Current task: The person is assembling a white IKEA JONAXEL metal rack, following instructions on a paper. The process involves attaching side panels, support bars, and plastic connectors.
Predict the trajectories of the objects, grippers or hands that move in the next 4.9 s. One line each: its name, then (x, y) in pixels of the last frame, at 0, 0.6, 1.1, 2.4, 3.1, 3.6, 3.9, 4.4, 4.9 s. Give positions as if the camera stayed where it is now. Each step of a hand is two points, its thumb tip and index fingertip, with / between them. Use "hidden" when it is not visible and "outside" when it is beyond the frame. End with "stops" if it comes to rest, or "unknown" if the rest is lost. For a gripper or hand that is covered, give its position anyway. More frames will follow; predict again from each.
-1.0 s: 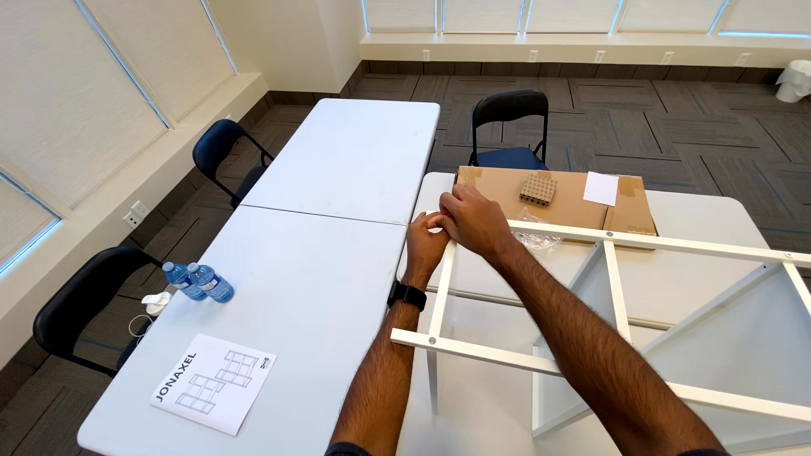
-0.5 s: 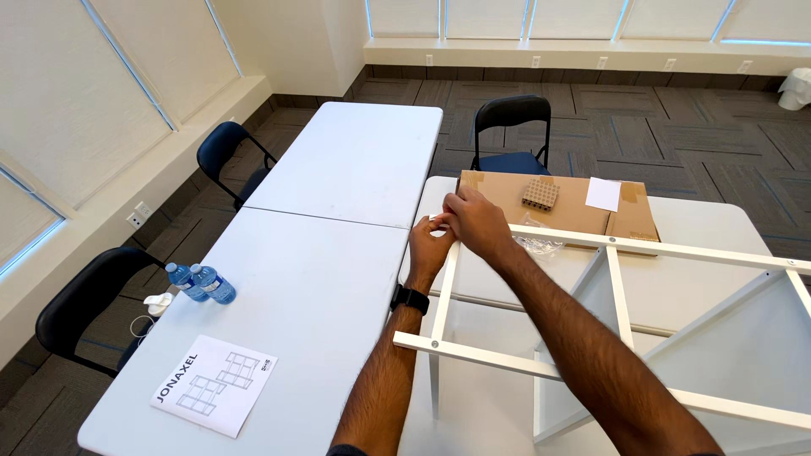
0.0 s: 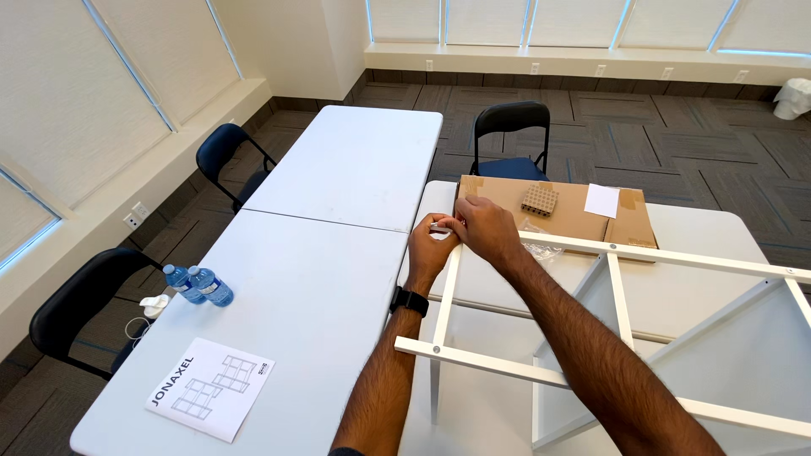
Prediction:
white metal shelf rack: (596, 345) (595, 347) (599, 368) (597, 347) (631, 337) (615, 341) (605, 338) (601, 341) (583, 347)
left hand: (463, 231)/(454, 222) (462, 233)/(447, 213) (423, 255)/(419, 242) (452, 268)/(448, 270) (474, 253)/(460, 262) (484, 288)/(474, 311) (481, 311)/(479, 332) (484, 359)/(477, 371) (477, 390)/(465, 394)
right hand: (441, 220)/(462, 221) (441, 217)/(441, 217) (554, 250)/(545, 239) (783, 308)/(810, 300) outside outside (798, 379)/outside (791, 436)/outside (766, 455)/outside

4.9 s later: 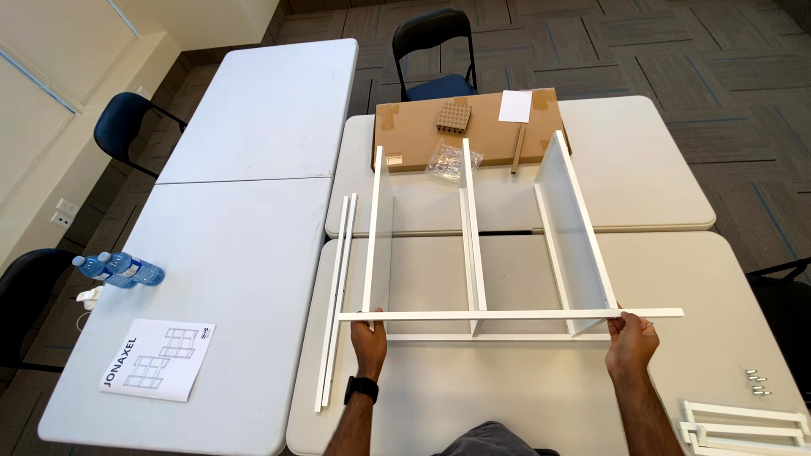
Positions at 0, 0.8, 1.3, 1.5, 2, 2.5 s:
white metal shelf rack: (473, 253) (472, 247) (472, 247) (471, 248) (478, 230) (485, 233)
left hand: (379, 311)/(373, 317) (387, 237)/(370, 227) (380, 212)/(373, 211) (379, 211)/(375, 213) (368, 195)/(364, 199) (365, 226)/(366, 241)
right hand: (623, 311)/(630, 313) (587, 238)/(601, 246) (571, 198)/(580, 202) (571, 198)/(580, 202) (612, 200)/(620, 205) (632, 249)/(645, 265)

